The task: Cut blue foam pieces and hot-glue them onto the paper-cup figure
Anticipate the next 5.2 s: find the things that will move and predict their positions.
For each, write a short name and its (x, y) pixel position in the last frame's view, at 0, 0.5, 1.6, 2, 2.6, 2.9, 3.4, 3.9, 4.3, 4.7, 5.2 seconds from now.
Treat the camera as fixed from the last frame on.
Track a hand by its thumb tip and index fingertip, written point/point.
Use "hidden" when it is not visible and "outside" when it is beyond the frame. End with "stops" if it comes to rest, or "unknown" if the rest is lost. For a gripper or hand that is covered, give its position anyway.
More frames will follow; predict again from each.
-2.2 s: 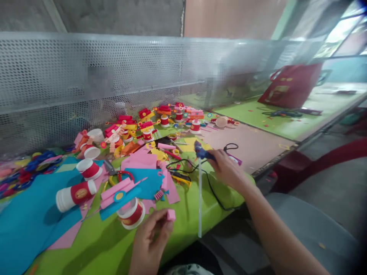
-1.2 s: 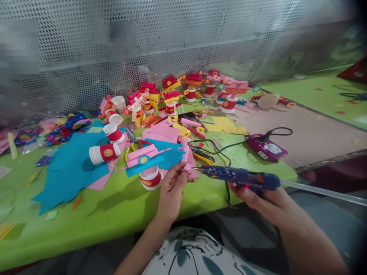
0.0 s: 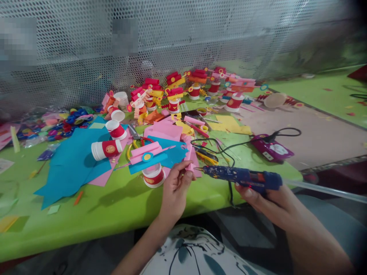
blue hot glue gun: (242, 176) (242, 177) (244, 178) (246, 175) (278, 158) (246, 151) (232, 144) (235, 145) stops
small pink fringed foam piece: (190, 168) (192, 168) (190, 167) (190, 167) (190, 166) (192, 168) (191, 168) (193, 177) (186, 182) (187, 179) (171, 166)
left hand: (191, 171)/(192, 163) (192, 172)/(193, 163) (191, 172)/(191, 163) (190, 172)/(191, 163) (189, 170)/(191, 163) (191, 171)/(190, 163) (193, 173)/(190, 165) (195, 186)/(190, 175) (186, 190)/(186, 182) (142, 196)/(136, 197) (161, 177)/(149, 160)
right hand: (239, 190)/(245, 199) (238, 191)/(250, 204) (238, 191)/(241, 199) (241, 186)/(238, 194) (265, 170)/(258, 163) (251, 160)/(247, 145) (241, 148)/(239, 140) (205, 193)/(203, 174) (187, 192)/(188, 183) (189, 181)/(188, 175) (172, 168)/(168, 164)

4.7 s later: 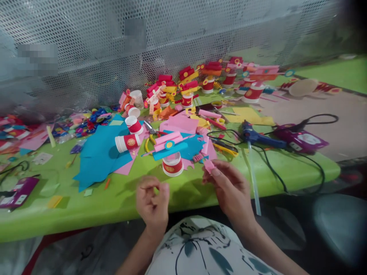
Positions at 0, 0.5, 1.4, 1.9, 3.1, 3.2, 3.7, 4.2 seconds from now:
small pink fringed foam piece: (209, 167) (191, 156) (189, 155) (189, 153) (187, 154) stops
left hand: (167, 182)/(161, 182) (182, 166)/(169, 151) (179, 166)/(166, 149) (177, 166)/(166, 151) stops
right hand: (212, 168)/(210, 163) (193, 157)/(188, 154) (191, 156)/(185, 148) (190, 154)/(183, 148) (188, 154)/(181, 151) stops

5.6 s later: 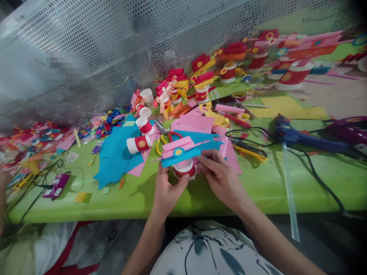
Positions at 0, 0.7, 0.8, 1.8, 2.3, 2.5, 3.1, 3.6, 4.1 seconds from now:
left hand: (188, 173)/(177, 157) (188, 173)/(179, 158) (188, 173)/(179, 157) (188, 174)/(176, 158) (184, 176)/(170, 156) (177, 175)/(165, 158) (151, 173)/(144, 164) (149, 171)/(152, 175) (151, 174)/(151, 167)
right hand: (201, 164)/(188, 159) (201, 163)/(198, 165) (201, 163)/(197, 165) (203, 164)/(200, 162) (205, 163)/(204, 164) (207, 164)/(206, 165) (218, 179)/(218, 176) (216, 181)/(214, 180) (232, 191)/(223, 184)

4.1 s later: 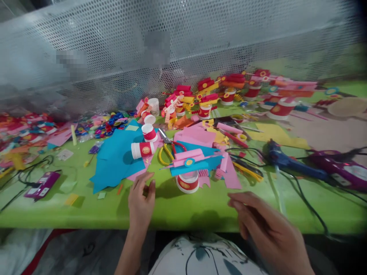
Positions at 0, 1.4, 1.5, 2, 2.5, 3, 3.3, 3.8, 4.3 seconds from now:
blue hot glue gun: (287, 161) (287, 161) (287, 161) (287, 161) (287, 161) (287, 161) (287, 161) (280, 158) hidden
small pink fringed foam piece: (219, 173) (218, 173) (218, 173) (221, 175) (233, 213) (283, 232) (252, 225) (251, 210) (246, 209)
left hand: (152, 182)/(153, 174) (155, 182)/(154, 180) (155, 183)/(154, 181) (179, 211)/(184, 207) (234, 226)/(227, 202) (278, 240)/(270, 221) (252, 227)/(242, 214) (255, 215)/(244, 203) (251, 214)/(241, 204)
right hand: (235, 206)/(227, 198) (229, 176)/(217, 170) (232, 176)/(215, 173) (225, 176)/(219, 173) (237, 215)/(231, 204) (288, 239)/(276, 227) (304, 197)/(291, 184) (292, 166)/(286, 157) unknown

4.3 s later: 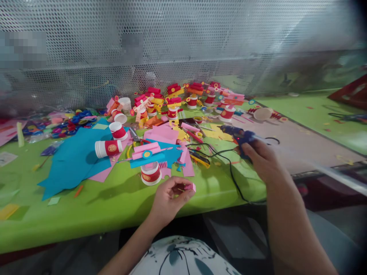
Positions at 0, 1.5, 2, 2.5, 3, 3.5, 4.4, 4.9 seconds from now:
small pink fringed foam piece: (190, 187) (187, 173) stops
left hand: (195, 191)/(190, 185) (184, 173)/(185, 171) stops

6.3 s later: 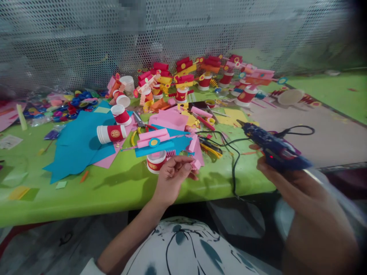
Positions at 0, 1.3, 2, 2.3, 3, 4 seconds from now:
blue hot glue gun: (274, 147) (240, 140) (236, 142) stops
small pink fringed foam piece: (196, 165) (172, 190) (127, 164) (133, 159) (140, 157) (141, 156)
left hand: (191, 164)/(193, 161) (167, 193)/(169, 185) (128, 168)/(128, 161) (137, 164)/(135, 157) (143, 160)/(140, 155) (144, 160)/(142, 153)
right hand: (255, 165)/(254, 156) (248, 149)/(251, 132) (164, 168)/(173, 159) (159, 167)/(169, 161) stops

